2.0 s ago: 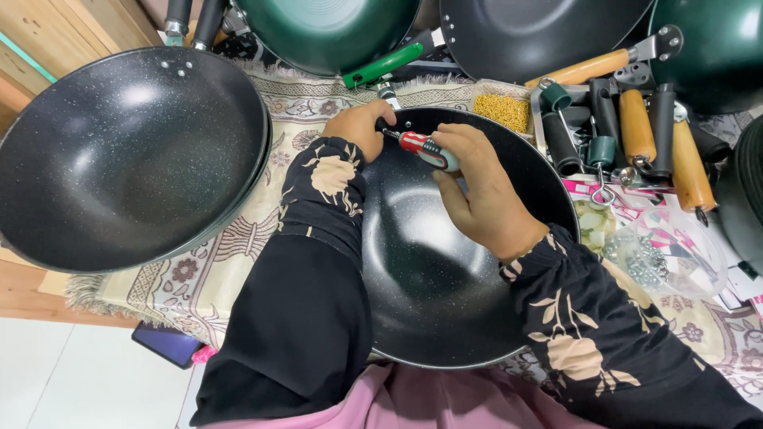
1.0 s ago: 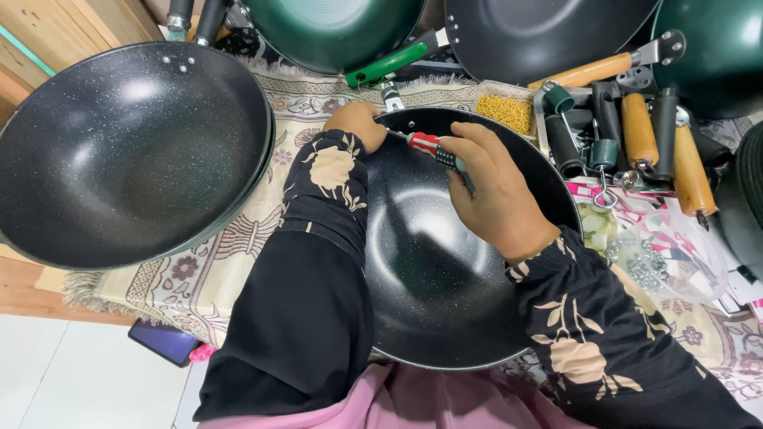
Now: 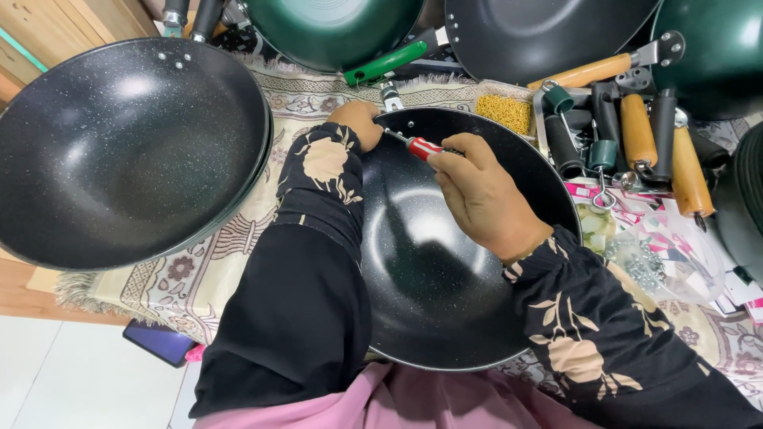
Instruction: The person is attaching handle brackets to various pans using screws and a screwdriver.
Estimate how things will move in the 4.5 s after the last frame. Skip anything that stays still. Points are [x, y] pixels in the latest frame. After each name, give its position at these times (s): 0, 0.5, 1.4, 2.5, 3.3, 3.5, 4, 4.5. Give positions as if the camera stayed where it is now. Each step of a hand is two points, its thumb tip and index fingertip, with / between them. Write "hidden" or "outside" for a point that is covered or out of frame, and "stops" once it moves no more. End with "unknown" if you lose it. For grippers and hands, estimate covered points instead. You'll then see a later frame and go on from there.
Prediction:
right hand: [439, 173]/[432, 152] [429, 186]/[424, 180] [435, 175]/[429, 149] [432, 178]/[420, 167] [439, 175]/[439, 149] [451, 168]/[453, 146] [446, 171]/[446, 152] [439, 176]/[439, 154]

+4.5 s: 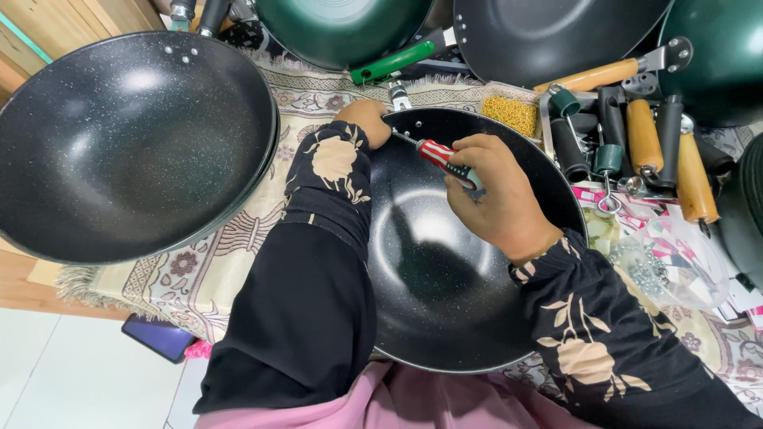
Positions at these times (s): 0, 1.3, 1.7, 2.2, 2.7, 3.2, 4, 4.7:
black speckled wok: [459, 241] [460, 240] [456, 239] [447, 241] [435, 247] [429, 252] [454, 258] [456, 263]
red and white flag-pattern screwdriver: [439, 156] [436, 156] [444, 147] [451, 146] [638, 216] [577, 260] hidden hidden
silver metal handle bracket: [399, 98] [400, 97] [400, 99] [398, 103] [399, 109] [405, 110] [385, 127] [383, 136]
left hand: [379, 123]/[385, 125] [386, 123]/[385, 125] [388, 128]/[385, 127] [388, 133]/[385, 130] [387, 142]/[387, 131] [388, 143]/[388, 136] [379, 157]/[371, 160] [378, 159]/[378, 159]
right hand: [449, 175]/[450, 154] [442, 179]/[441, 158] [455, 165]/[460, 143] [463, 161]/[473, 139] [640, 242]/[686, 236] [566, 279]/[586, 267] [445, 207]/[438, 192] [382, 163]/[381, 155]

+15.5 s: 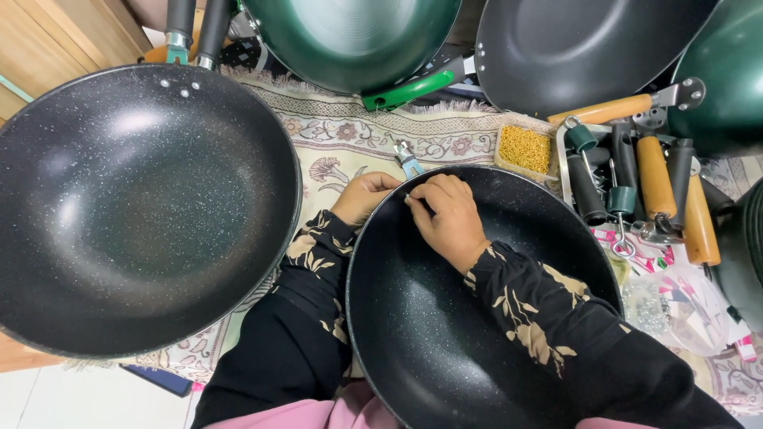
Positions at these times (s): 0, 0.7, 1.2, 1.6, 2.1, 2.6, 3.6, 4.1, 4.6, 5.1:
silver metal handle bracket: [409, 162] [407, 163] [407, 163] [406, 162] [402, 163] [400, 164] [391, 177] [393, 176] [387, 173] [385, 174]
left hand: [400, 191]/[400, 184] [399, 194]/[398, 187] [401, 195]/[401, 183] [399, 192]/[401, 185] [398, 192]/[399, 185] [397, 195]/[395, 187] [385, 206]/[383, 199] stops
right hand: [408, 198]/[411, 197] [406, 199]/[410, 198] [407, 199]/[410, 198] [405, 199]/[410, 198] [402, 200]/[407, 199] [402, 202]/[405, 199] [395, 214]/[397, 211] [397, 209]/[401, 200] [396, 208]/[379, 190] [395, 212]/[382, 194]

